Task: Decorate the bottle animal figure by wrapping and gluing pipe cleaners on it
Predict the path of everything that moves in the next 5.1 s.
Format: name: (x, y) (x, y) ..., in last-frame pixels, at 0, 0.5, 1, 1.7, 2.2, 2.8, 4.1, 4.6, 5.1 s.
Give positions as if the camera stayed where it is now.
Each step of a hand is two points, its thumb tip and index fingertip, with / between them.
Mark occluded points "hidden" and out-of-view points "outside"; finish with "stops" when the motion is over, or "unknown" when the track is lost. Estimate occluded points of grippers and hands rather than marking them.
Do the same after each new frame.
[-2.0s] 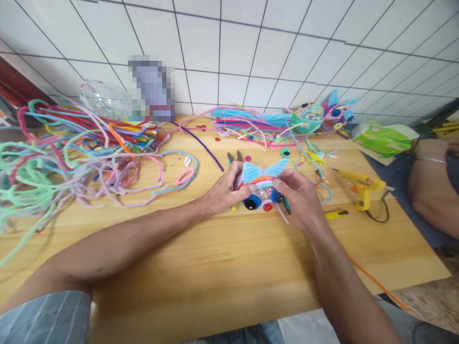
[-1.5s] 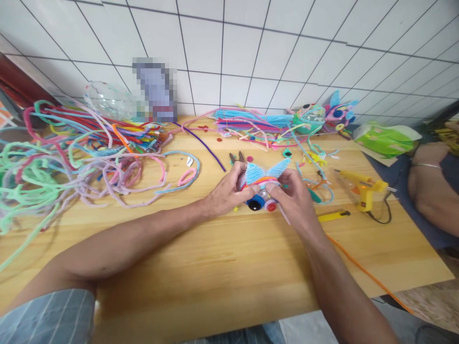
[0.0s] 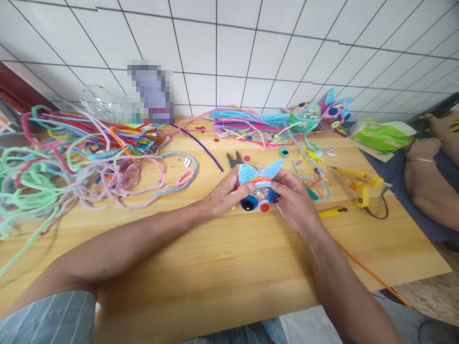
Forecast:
bottle animal figure with light blue ears and red nose: (258, 188) (256, 189) (256, 185) (252, 172) (252, 173) (254, 174) (249, 174) stops
left hand: (256, 185)/(255, 176) (257, 185)/(256, 175) (252, 181)/(255, 176) (256, 195)/(245, 172) (256, 198)/(243, 168) (257, 200)/(246, 163) (253, 202)/(244, 167) (254, 202)/(240, 169) (254, 202)/(241, 169)
right hand: (268, 184)/(270, 178) (267, 183)/(269, 179) (263, 200)/(268, 166) (254, 196)/(266, 163) (249, 194)/(256, 175) (251, 196)/(258, 175) (268, 193)/(264, 193) stops

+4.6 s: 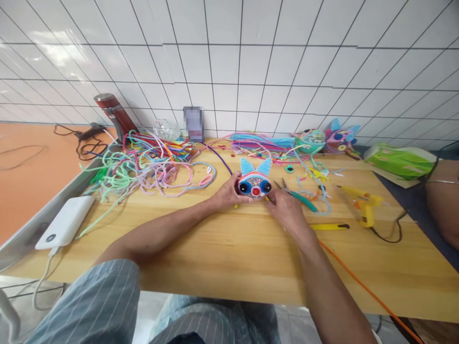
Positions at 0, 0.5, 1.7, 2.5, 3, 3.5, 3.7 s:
left hand: (254, 202)/(247, 178) (254, 202)/(248, 178) (253, 203)/(251, 177) (255, 204)/(252, 177) (253, 208)/(254, 174) (249, 205)/(253, 170) (241, 196)/(247, 168)
right hand: (271, 201)/(268, 202) (271, 202)/(268, 202) (269, 203)/(268, 202) (300, 207)/(302, 204) (286, 225)/(288, 229) (292, 220)/(294, 222) (289, 222)/(289, 219)

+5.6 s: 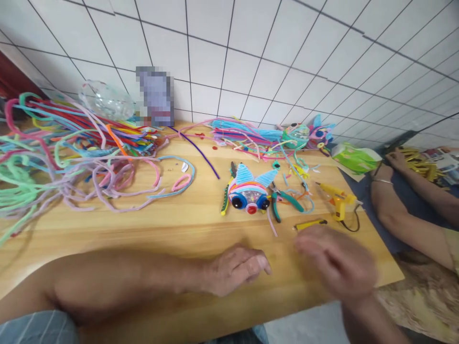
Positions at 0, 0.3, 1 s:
left hand: (263, 257)/(263, 283) (268, 264)/(263, 288) (272, 265)/(260, 287)
right hand: (301, 238)/(292, 241) (328, 154)/(329, 158) (318, 153)/(321, 158)

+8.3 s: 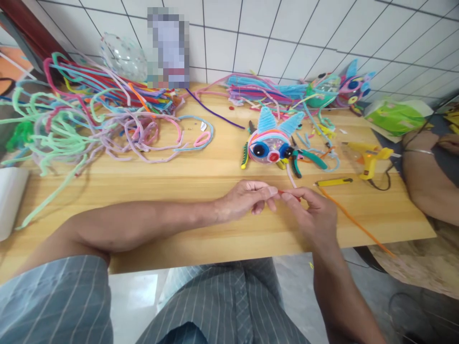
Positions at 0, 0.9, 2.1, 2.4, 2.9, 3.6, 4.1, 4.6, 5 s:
short red pipe cleaner: (283, 194) (274, 193) (277, 188) (277, 188) (278, 189) (281, 184) (279, 186) (286, 164) (276, 132)
left hand: (285, 191)/(277, 201) (277, 200)/(281, 195) (274, 190)/(275, 192) (276, 191)/(273, 193) (279, 199)/(278, 186) (273, 185)/(269, 192) (275, 187)/(271, 195) (279, 168)/(279, 168) (255, 120)/(253, 113)
right hand: (284, 194)/(281, 197) (284, 195)/(279, 196) (282, 192)/(279, 192) (284, 192)/(281, 191) (286, 192)/(282, 190) (292, 191)/(291, 188) (290, 191)/(287, 192) (301, 164)/(299, 168) (298, 138)/(295, 142)

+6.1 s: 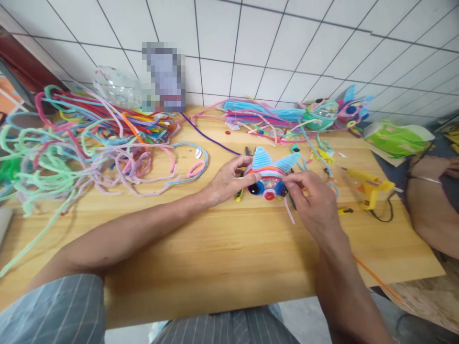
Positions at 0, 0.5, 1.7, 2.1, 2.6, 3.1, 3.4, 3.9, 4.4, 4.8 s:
short red pipe cleaner: (270, 172) (269, 171) (269, 173) (268, 172) (271, 172) (290, 223) (298, 254) (288, 256) (281, 231) (281, 233)
left hand: (263, 176)/(260, 167) (265, 176)/(259, 167) (262, 171)/(261, 166) (262, 176)/(259, 166) (260, 171)/(257, 161) (281, 231)/(278, 230) (293, 268)/(286, 256) (298, 266)/(287, 263) (287, 246)/(280, 235) (287, 245)/(277, 233)
right hand: (287, 181)/(281, 184) (292, 182)/(277, 179) (290, 184)/(282, 182) (290, 185)/(282, 181) (291, 184)/(287, 179) (300, 226)/(289, 224) (315, 256)/(312, 253) (309, 251)/(312, 238) (306, 197)/(318, 185) (294, 192)/(305, 182)

